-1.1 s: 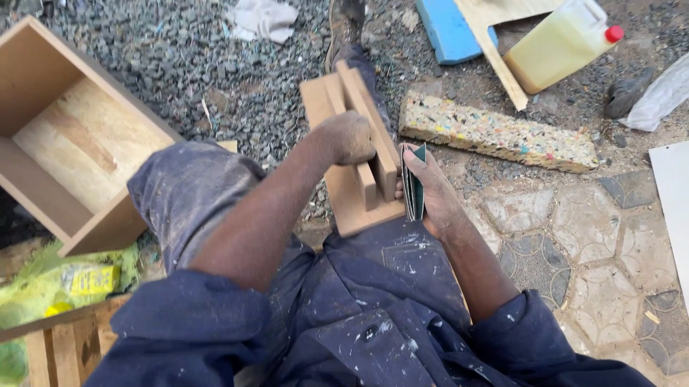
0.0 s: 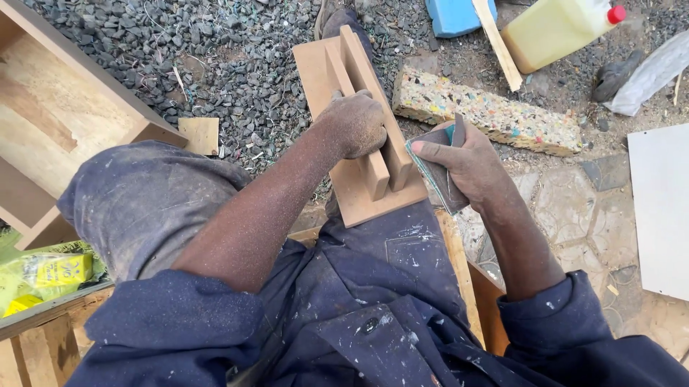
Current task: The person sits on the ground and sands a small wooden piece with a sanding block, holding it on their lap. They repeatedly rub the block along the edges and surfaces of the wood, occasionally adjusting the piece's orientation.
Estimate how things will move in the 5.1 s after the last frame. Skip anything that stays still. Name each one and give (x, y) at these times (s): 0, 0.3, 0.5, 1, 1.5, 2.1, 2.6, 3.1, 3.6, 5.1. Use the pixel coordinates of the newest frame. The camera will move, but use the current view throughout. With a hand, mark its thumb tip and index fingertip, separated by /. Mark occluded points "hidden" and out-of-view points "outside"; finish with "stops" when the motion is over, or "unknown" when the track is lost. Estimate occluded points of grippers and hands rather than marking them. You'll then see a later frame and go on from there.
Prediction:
folded sandpaper block: (441, 164) (420, 133) (438, 171) (433, 157) (422, 136) (434, 165) (432, 167) (427, 156) (417, 137) (414, 175)
left hand: (376, 132)/(372, 136) (375, 130)/(372, 137) (376, 130)/(373, 137) (375, 134)/(375, 134) (382, 129)/(380, 135) (382, 127)/(372, 128) (380, 130)/(370, 128) (382, 129)/(371, 129) (381, 120)/(369, 126) (384, 127)/(376, 117)
right hand: (417, 148)/(431, 141) (390, 120)/(424, 106) (405, 149)/(441, 133) (403, 137)/(437, 117) (396, 115)/(434, 100) (412, 146)/(451, 130) (411, 148)/(451, 133) (402, 140)/(442, 114) (395, 119)/(435, 104) (402, 183)/(417, 157)

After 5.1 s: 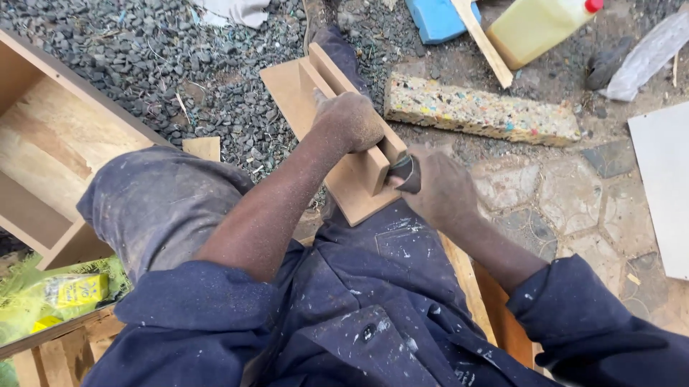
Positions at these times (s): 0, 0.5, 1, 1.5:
folded sandpaper block: (406, 173) (423, 159) (414, 155) (407, 160)
right hand: (395, 182)/(407, 156) (408, 162)/(438, 138) (405, 162)/(420, 150) (400, 165)/(414, 149)

